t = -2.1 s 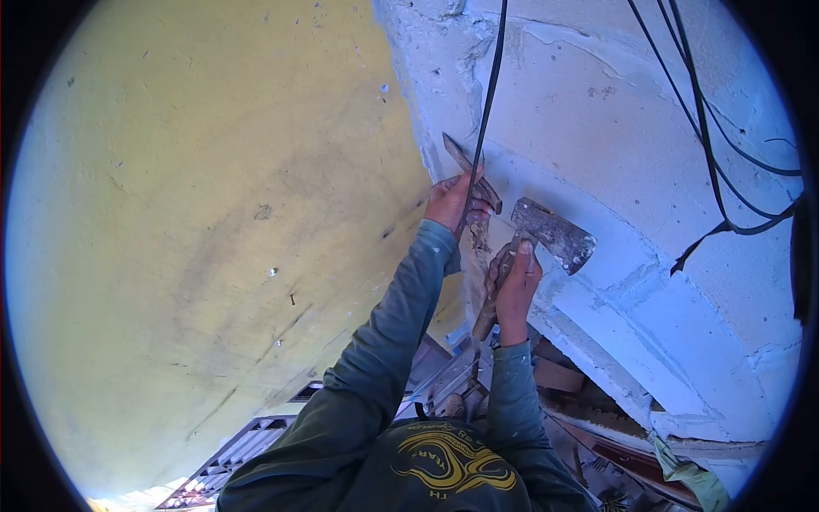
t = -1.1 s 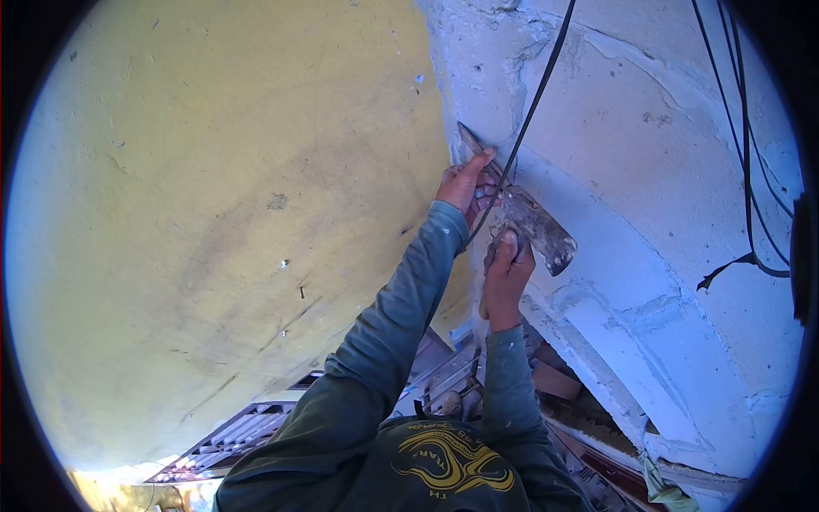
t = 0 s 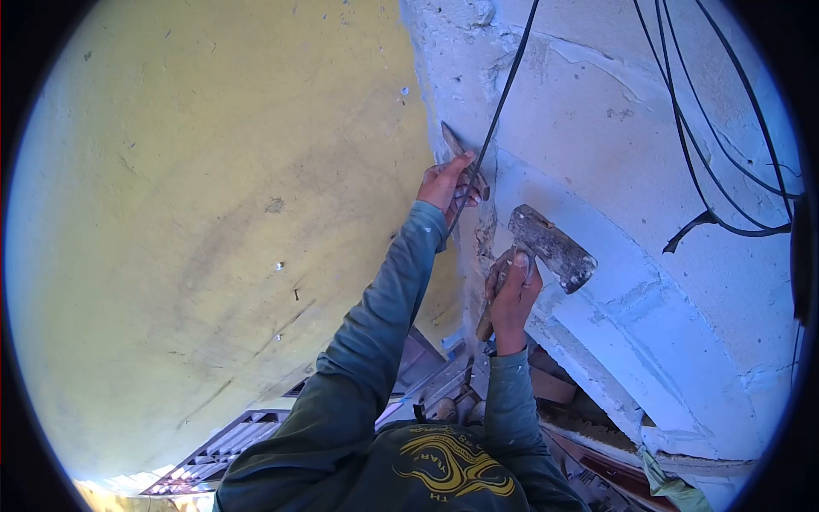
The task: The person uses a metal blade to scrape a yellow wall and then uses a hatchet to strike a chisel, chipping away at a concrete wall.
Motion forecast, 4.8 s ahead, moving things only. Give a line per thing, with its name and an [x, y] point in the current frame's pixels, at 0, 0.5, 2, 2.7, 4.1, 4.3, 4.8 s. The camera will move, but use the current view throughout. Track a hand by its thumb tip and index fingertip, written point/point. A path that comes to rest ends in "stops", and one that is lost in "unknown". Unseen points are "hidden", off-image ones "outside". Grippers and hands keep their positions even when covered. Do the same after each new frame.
flat metal chisel blade: [465, 160] [463, 156] [470, 186] [474, 181] stops
hatchet with wooden handle: [523, 260] [528, 260] [525, 268] [497, 255] [514, 271] [507, 259] [505, 249]
left hand: [470, 152]/[473, 171] [461, 149]/[470, 168] [482, 188]/[476, 202] [481, 178]/[481, 197] [482, 178]/[478, 195] stops
right hand: [523, 253]/[503, 264] [525, 256]/[496, 260] [525, 263]/[507, 270] [489, 252]/[476, 257] [506, 253]/[492, 255] [507, 253]/[490, 259] [509, 239]/[494, 248]

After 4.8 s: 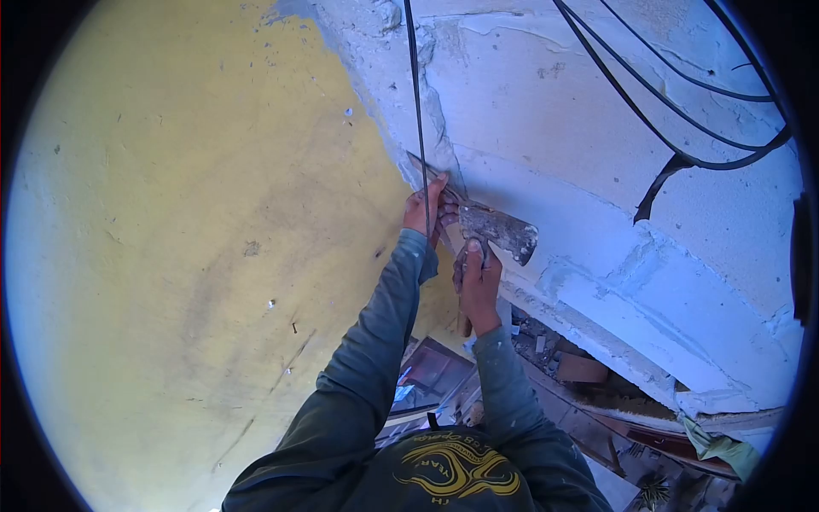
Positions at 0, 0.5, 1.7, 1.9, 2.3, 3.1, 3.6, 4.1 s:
flat metal chisel blade: [436, 177] [434, 196] [386, 188] [369, 206] [360, 212] [383, 182] [375, 189] [391, 169]
hatchet with wooden handle: [480, 244] [504, 273] [544, 334] [549, 335] [528, 349] [524, 358] [533, 360] [532, 366]
left hand: [444, 175]/[445, 190] [437, 193]/[446, 210] [384, 208]/[377, 201] [369, 226]/[365, 216] [357, 232]/[354, 219] [380, 200]/[374, 190] [370, 206]/[367, 195] [386, 189]/[383, 187]
right hand: [481, 233]/[470, 246] [504, 270]/[490, 291] [549, 322]/[534, 342] [557, 324]/[540, 345] [535, 340]/[522, 363] [526, 350]/[513, 372] [537, 355]/[524, 376] [536, 361]/[523, 385]

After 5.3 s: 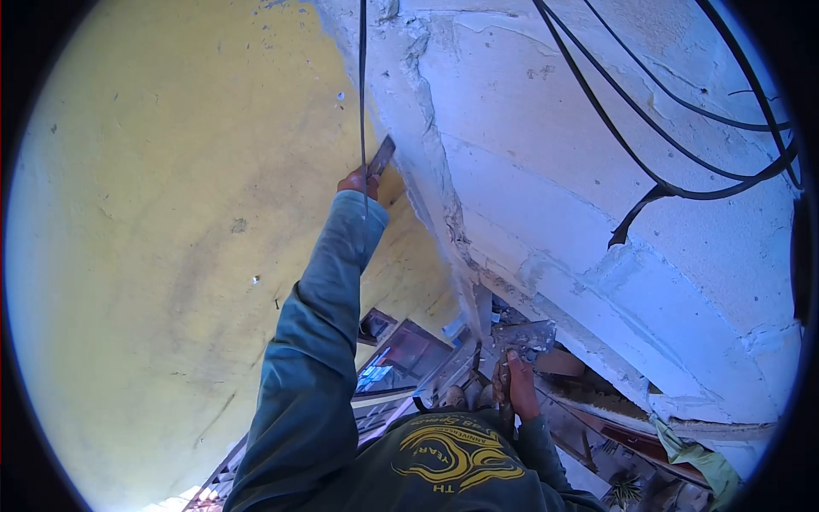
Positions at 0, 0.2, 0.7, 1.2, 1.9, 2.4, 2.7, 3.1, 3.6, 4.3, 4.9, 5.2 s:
flat metal chisel blade: [377, 161] [352, 155] [371, 141] [356, 118] [331, 119] [344, 93] [309, 106] [297, 89] [311, 53] [274, 48] [215, 41] [288, 11]
hatchet with wooden handle: [511, 355] [514, 352] [514, 355] [504, 351] [517, 350] [516, 343] [511, 336] [505, 336] [497, 336] [500, 334] [500, 339] [502, 328]
left hand: [372, 180]/[365, 175] [348, 172]/[344, 169] [368, 161]/[362, 154] [351, 131]/[344, 129] [330, 134]/[320, 129] [335, 108]/[328, 102] [309, 118]/[300, 116] [291, 102]/[288, 104] [305, 69]/[294, 68] [278, 55]/[274, 51] [205, 53]/[202, 57] [281, 21]/[271, 21]
right hand: [512, 355]/[500, 376] [518, 351]/[505, 373] [516, 354]/[504, 377] [506, 352]/[496, 375] [522, 347]/[508, 368] [521, 340]/[508, 360] [515, 332]/[502, 354] [509, 334]/[497, 357] [500, 334]/[488, 357] [504, 330]/[489, 353] [504, 335]/[493, 358] [506, 325]/[495, 350]

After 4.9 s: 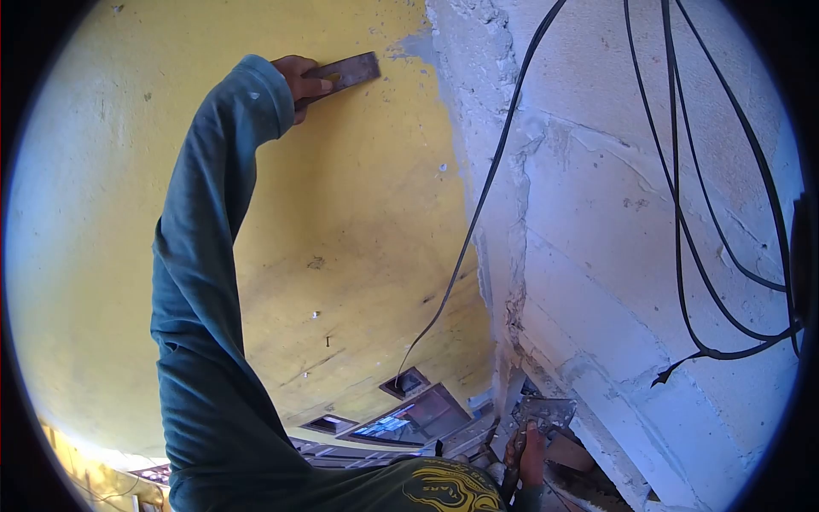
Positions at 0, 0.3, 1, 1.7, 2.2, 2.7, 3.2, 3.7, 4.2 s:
flat metal chisel blade: [337, 77] [410, 67] [309, 88] [391, 60] [372, 52] [369, 29] [286, 43] [332, 12] outside
hatchet with wooden handle: [529, 426] [533, 417] [529, 420] [530, 432] [547, 436] [532, 429] [534, 431] [538, 434] [539, 422]
left hand: [325, 86]/[320, 88] [403, 76]/[391, 71] [303, 100]/[305, 82] [380, 81]/[394, 65] [363, 73]/[370, 57] [361, 47]/[369, 31] [280, 65]/[284, 42] [317, 28]/[325, 11] outside
right hand: [533, 424]/[516, 442] [538, 416]/[520, 435] [531, 422]/[518, 438] [534, 440]/[533, 429] [555, 433]/[536, 445] [539, 431]/[522, 449] [535, 436]/[523, 456] [531, 446]/[524, 449] [533, 434]/[524, 436]

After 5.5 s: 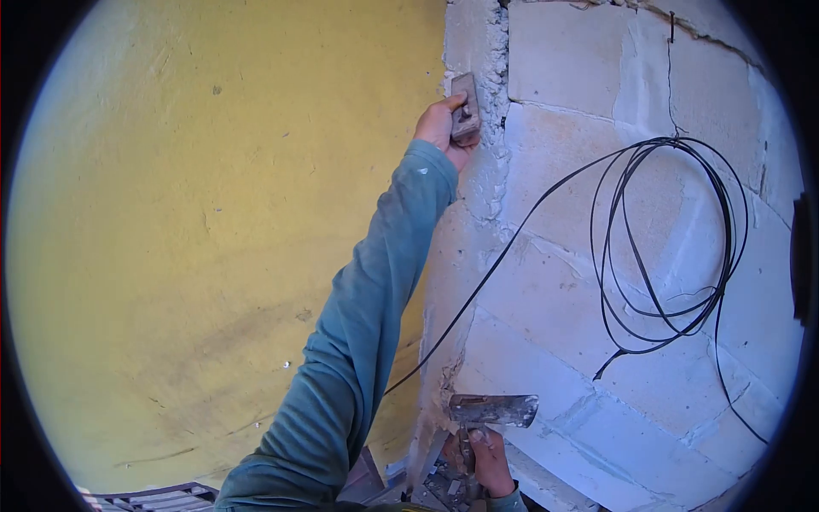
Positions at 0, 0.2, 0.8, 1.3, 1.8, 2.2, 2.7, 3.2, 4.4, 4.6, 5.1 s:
flat metal chisel blade: [465, 108] [480, 72] [475, 55] [477, 56] [476, 41] [476, 44] [392, 248] [411, 460] [403, 482] [426, 452] [454, 337]
hatchet with wooden handle: [471, 426] [503, 385] [575, 162] [524, 114] [543, 104] [526, 98] [549, 318] [483, 464] [478, 486] [486, 485] [508, 438]
left hand: [464, 91]/[467, 101] [472, 63]/[473, 66] [463, 49]/[468, 49] [466, 50]/[474, 52] [465, 35]/[467, 36] [466, 36]/[471, 39] [389, 243]/[402, 238] [414, 469]/[411, 473] [409, 486]/[403, 492] [431, 448]/[428, 452] [457, 330]/[457, 339]
right hand: [476, 429]/[460, 444] [501, 388]/[474, 400] [592, 147]/[544, 163] [515, 91]/[507, 119] [539, 90]/[526, 120] [529, 83]/[515, 108] [558, 327]/[510, 330] [484, 461]/[474, 469] [478, 485]/[469, 495] [486, 484]/[478, 491] [504, 438]/[494, 442]

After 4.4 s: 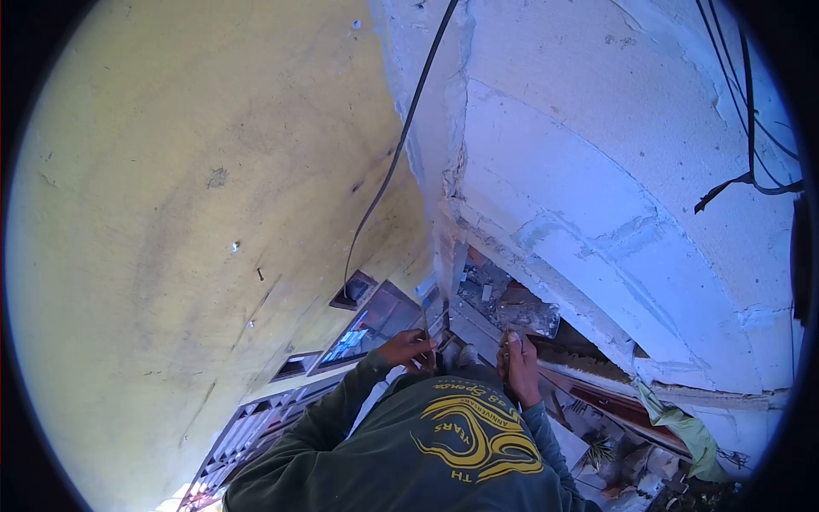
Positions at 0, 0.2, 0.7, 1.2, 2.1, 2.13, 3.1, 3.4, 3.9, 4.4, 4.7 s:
flat metal chisel blade: [426, 335] [444, 296] [445, 130] [439, 120] [433, 122] [433, 122] [435, 121] [432, 126] [436, 171] [437, 178] [442, 130]
hatchet with wooden handle: [513, 334] [523, 332] [547, 274] [535, 251] [476, 207] [479, 214] [483, 213] [484, 209] [481, 215] [491, 218] [504, 226]
left hand: [434, 341]/[430, 346] [448, 290]/[446, 293] [447, 120]/[450, 133] [440, 108]/[445, 125] [430, 108]/[439, 123] [429, 109]/[439, 123] [433, 112]/[444, 126] [427, 114]/[436, 127] [438, 168]/[439, 164] [434, 178]/[451, 179] [443, 127]/[450, 140]
right hand: [513, 334]/[505, 346] [523, 332]/[514, 341] [542, 276]/[528, 279] [528, 251]/[513, 253] [460, 211]/[462, 203] [462, 215]/[462, 206] [463, 214]/[461, 196] [464, 209]/[469, 196] [446, 219]/[455, 217] [475, 214]/[471, 216] [501, 222]/[487, 224]

